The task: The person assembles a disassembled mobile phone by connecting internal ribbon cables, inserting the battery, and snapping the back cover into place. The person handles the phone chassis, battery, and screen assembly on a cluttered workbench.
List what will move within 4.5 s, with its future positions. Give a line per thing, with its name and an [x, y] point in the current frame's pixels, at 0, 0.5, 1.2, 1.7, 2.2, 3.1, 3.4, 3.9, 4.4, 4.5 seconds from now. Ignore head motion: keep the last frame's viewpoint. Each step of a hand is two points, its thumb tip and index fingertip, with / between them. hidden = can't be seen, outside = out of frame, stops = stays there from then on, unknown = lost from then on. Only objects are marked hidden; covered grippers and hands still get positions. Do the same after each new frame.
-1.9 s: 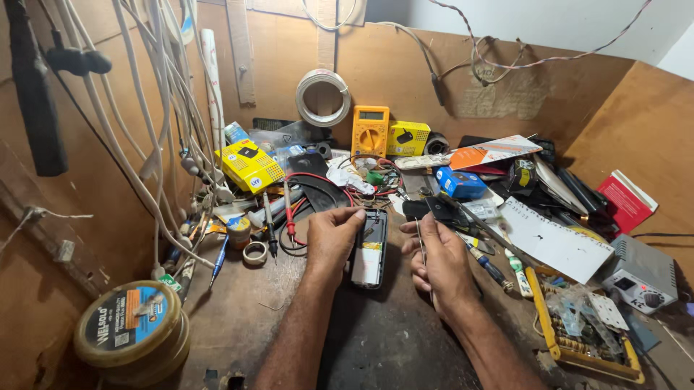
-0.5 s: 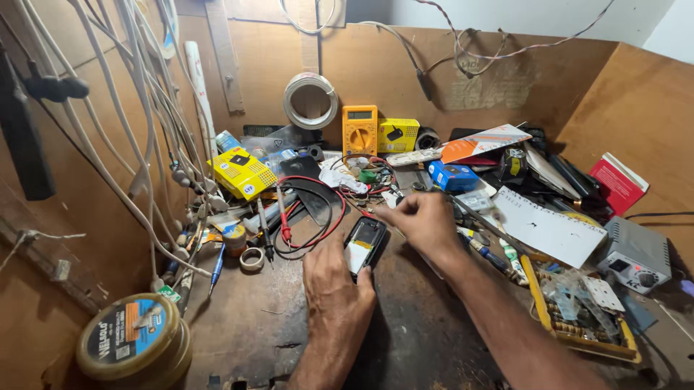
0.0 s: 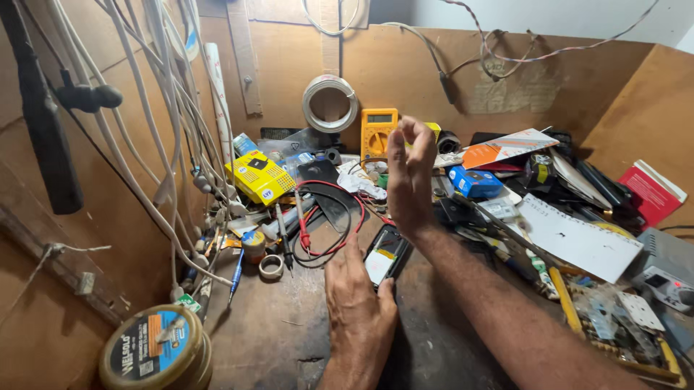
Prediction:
opened phone body with screen and white keypad board: [387, 256] [378, 262] [380, 251] [382, 239] [383, 242] [379, 243] [381, 243] [382, 249] stops
left hand: [385, 286]/[348, 237] [387, 282]/[344, 234] [384, 276]/[348, 231] [370, 270]/[352, 223] [381, 260]/[359, 213] [381, 262]/[353, 221] [379, 263]/[356, 227] [377, 270]/[356, 245] [373, 272]/[351, 243] [375, 270]/[351, 242]
right hand: [396, 135]/[401, 125] [370, 165]/[367, 153] [384, 237]/[387, 220] [379, 241]/[402, 217] [381, 240]/[407, 210] [379, 227]/[399, 216] [408, 213]/[419, 217] [400, 244]/[387, 220] [404, 251]/[394, 222] [404, 253]/[387, 227]

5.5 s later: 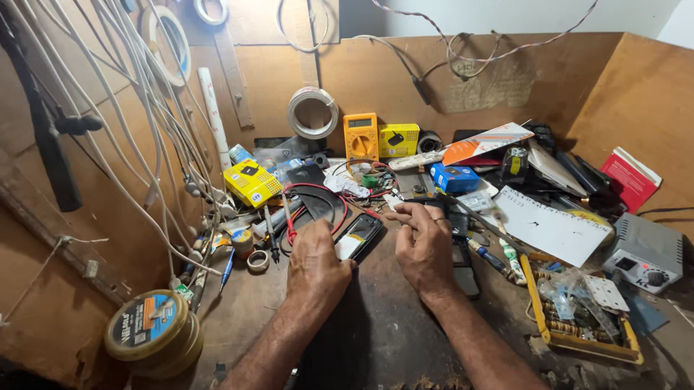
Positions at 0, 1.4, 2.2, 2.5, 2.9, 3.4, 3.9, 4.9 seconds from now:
left hand: [349, 259]/[329, 230] [357, 267]/[323, 242] [329, 233]/[330, 211] [362, 258]/[334, 220] [366, 264]/[333, 225] [380, 276]/[347, 221] [374, 278]/[344, 216] [349, 249]/[337, 220]
right hand: [409, 225]/[396, 211] [389, 236]/[380, 223] [398, 229]/[389, 210] [378, 240]/[372, 216] [372, 240]/[364, 222] [384, 226]/[380, 212] [381, 230]/[379, 214] [391, 221]/[385, 210]

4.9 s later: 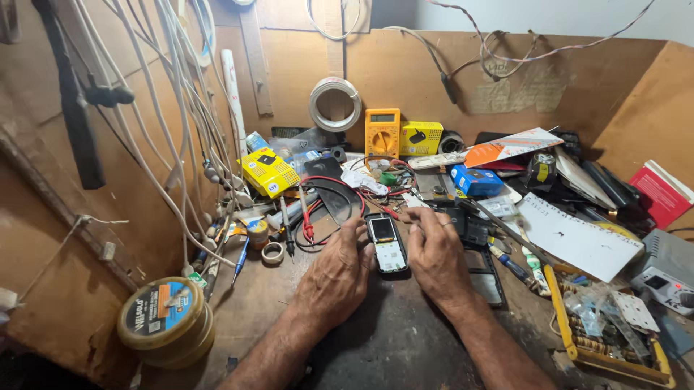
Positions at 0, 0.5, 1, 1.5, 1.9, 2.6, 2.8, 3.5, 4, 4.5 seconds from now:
opened phone body with screen and white keypad board: [386, 244] [382, 239] [381, 245] [381, 245] [384, 245] [382, 248] [382, 248] [382, 248] [382, 248] [363, 243]
black phone front cover with keypad: [484, 276] [484, 276] [484, 276] [484, 276] [484, 276] [479, 275] [479, 274] [489, 234] [413, 225] [380, 232]
metal tweezers: [406, 222] hidden hidden hidden hidden [431, 289] stops
left hand: [371, 250]/[360, 220] [358, 246]/[352, 217] [353, 255]/[352, 217] [358, 255]/[353, 215] [357, 254]/[354, 213] [363, 257]/[351, 219] [365, 256]/[352, 223] [364, 259]/[349, 220] [359, 257]/[349, 222] [352, 255]/[347, 221]
right hand: [414, 224]/[408, 212] [377, 248]/[396, 216] [377, 249]/[392, 221] [378, 244]/[394, 216] [378, 264]/[397, 225] [455, 272]/[512, 254] [457, 272]/[509, 252] [482, 228]/[474, 228] [423, 215]/[404, 220] [376, 244]/[394, 222]

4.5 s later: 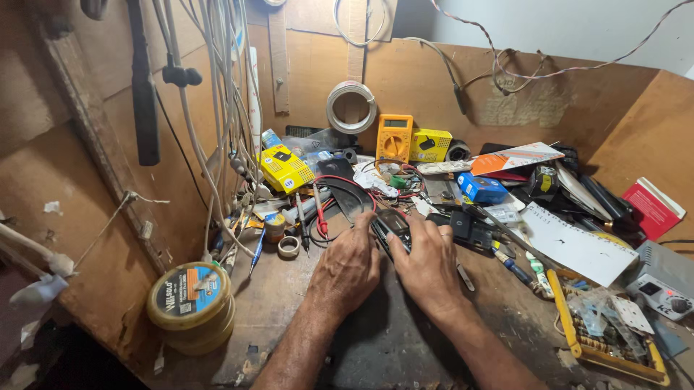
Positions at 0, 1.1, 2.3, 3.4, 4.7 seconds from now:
opened phone body with screen and white keypad board: [382, 237] [401, 226] [399, 233] [400, 231] [419, 217]
black phone front cover with keypad: [395, 229] [404, 223] [402, 237] [404, 225] [423, 213]
left hand: [372, 248]/[368, 215] [374, 242]/[373, 218] [381, 223]/[377, 212] [379, 218]/[379, 209] [410, 236]/[410, 214]
right hand: [392, 239]/[409, 220] [402, 232]/[409, 222] [397, 256]/[407, 217] [401, 231]/[410, 213] [411, 230]/[417, 217]

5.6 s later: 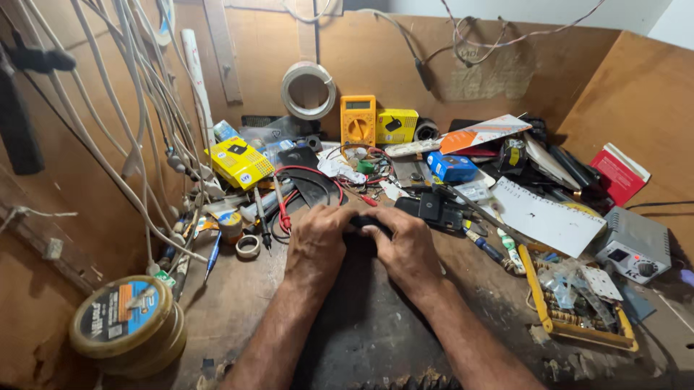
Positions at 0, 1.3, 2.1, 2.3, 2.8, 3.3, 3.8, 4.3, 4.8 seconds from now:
opened phone body with screen and white keypad board: [364, 224] [350, 216] [361, 216] [364, 210] [381, 204] [367, 195] [352, 208] [335, 214] [327, 222]
black phone front cover with keypad: [364, 220] [350, 213] [361, 208] [362, 201] [378, 202] [367, 198] [355, 205] [337, 208] [327, 218]
left hand: [340, 224]/[354, 214] [348, 214]/[345, 210] [335, 216]/[335, 197] [336, 213]/[333, 200] [368, 227]/[364, 227] [352, 210]/[357, 212] [317, 186]/[334, 175] [323, 205]/[310, 176] [299, 187]/[317, 187]
right hand: [366, 228]/[366, 212] [353, 219]/[364, 213] [369, 216]/[374, 203] [374, 213]/[380, 184] [387, 187]/[380, 190] [373, 198]/[364, 202] [354, 215]/[360, 199] [363, 204]/[372, 189] [344, 221]/[344, 217]

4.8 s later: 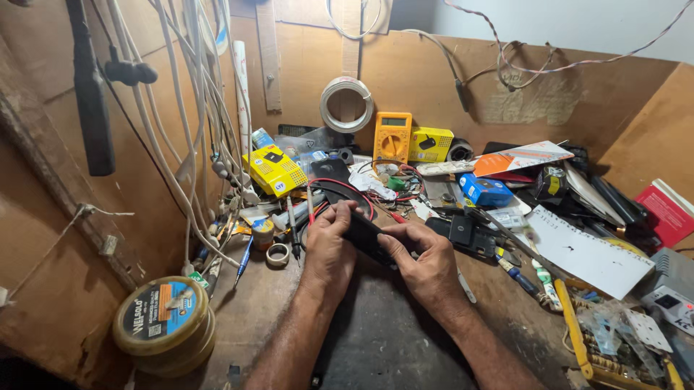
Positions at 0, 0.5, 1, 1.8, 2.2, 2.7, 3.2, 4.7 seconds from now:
opened phone body with screen and white keypad board: [363, 238] [365, 239] [371, 244] [379, 253] [404, 235] [399, 241] [398, 247] [379, 239]
black phone front cover with keypad: [364, 234] [366, 235] [372, 241] [383, 254] [404, 231] [400, 238] [398, 244] [379, 237]
left hand: [339, 201]/[355, 203] [341, 203]/[354, 206] [337, 203]/[348, 206] [388, 230]/[402, 225] [380, 225]/[381, 218] [390, 242]/[389, 228] [399, 247]/[397, 238] [363, 246]/[373, 232]
right hand: [382, 239]/[382, 235] [379, 237]/[379, 232] [394, 224]/[380, 226] [397, 259]/[394, 217] [414, 241]/[423, 228] [403, 248]/[411, 235] [406, 248]/[406, 232] [390, 243]/[395, 241]

